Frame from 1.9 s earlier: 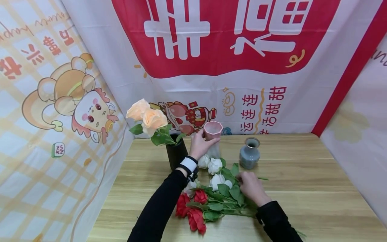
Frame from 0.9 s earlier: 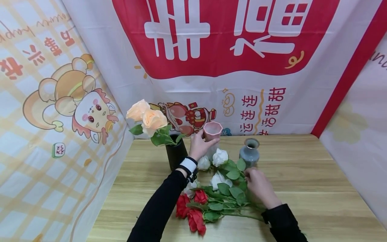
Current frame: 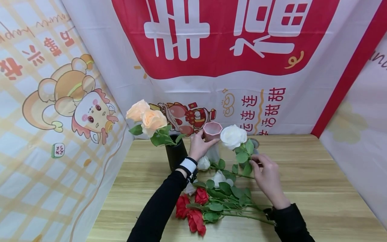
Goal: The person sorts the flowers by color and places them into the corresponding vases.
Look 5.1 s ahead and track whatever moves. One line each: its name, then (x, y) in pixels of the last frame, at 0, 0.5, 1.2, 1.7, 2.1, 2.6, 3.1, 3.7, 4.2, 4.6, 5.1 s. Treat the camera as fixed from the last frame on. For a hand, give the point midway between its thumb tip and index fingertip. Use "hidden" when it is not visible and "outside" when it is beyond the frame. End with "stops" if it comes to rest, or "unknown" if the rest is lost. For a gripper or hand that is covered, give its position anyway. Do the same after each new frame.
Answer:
white rose: (245, 153) (253, 149) (275, 137) (279, 129) (286, 119) (279, 109) (264, 110) (231, 108) (206, 116) (206, 118) (204, 124)
right hand: (247, 159) (252, 156) (264, 140) (269, 129) (280, 116) (272, 107) (254, 111) (222, 113) (206, 121) (206, 126) (205, 130)

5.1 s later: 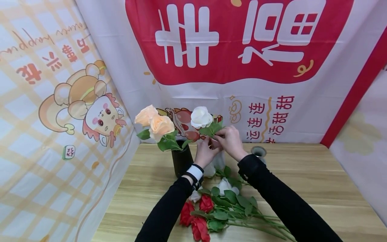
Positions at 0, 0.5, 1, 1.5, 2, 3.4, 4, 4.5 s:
white rose: (227, 204) (227, 204) (227, 204) (227, 204) (227, 204) (232, 204) (233, 203) (237, 203)
right hand: (212, 136) (212, 136) (222, 132) (231, 144) (232, 165) (234, 204) (236, 205) (241, 207)

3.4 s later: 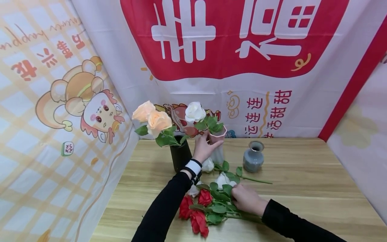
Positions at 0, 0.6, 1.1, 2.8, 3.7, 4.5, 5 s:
white rose: (230, 198) (231, 197) (235, 197) (243, 167) (266, 144) (280, 135) (287, 130)
right hand: (232, 198) (234, 199) (238, 200) (244, 174) (260, 159) (268, 149) (272, 139)

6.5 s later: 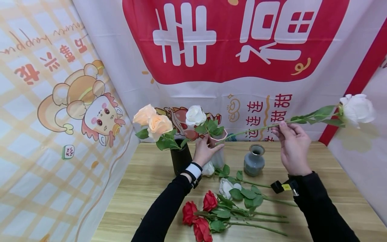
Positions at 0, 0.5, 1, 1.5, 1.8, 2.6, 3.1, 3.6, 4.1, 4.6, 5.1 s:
white rose: (295, 122) (292, 121) (269, 116) (255, 112) (242, 115) (212, 124) (216, 119) (207, 122) stops
right hand: (279, 123) (271, 123) (249, 122) (238, 121) (227, 126) (213, 133) (214, 130) (219, 132) (234, 143) (237, 162) (247, 177)

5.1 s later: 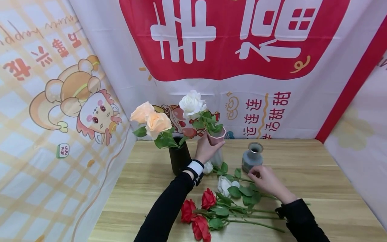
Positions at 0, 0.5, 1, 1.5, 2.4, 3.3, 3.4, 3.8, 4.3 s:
white rose: (253, 194) (253, 194) (253, 194) (255, 191) (250, 189) (254, 187) (254, 187) (252, 186) (254, 183)
right hand: (245, 175) (257, 187) (261, 196) (260, 193) (258, 190) (260, 191) stops

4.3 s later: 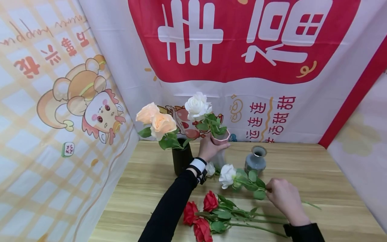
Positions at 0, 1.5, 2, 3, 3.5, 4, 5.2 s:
white rose: (261, 188) (264, 154) (264, 143) (269, 112) (268, 106) (263, 103) (223, 117)
right hand: (265, 192) (263, 161) (258, 153) (259, 121) (253, 114) (246, 112) (217, 127)

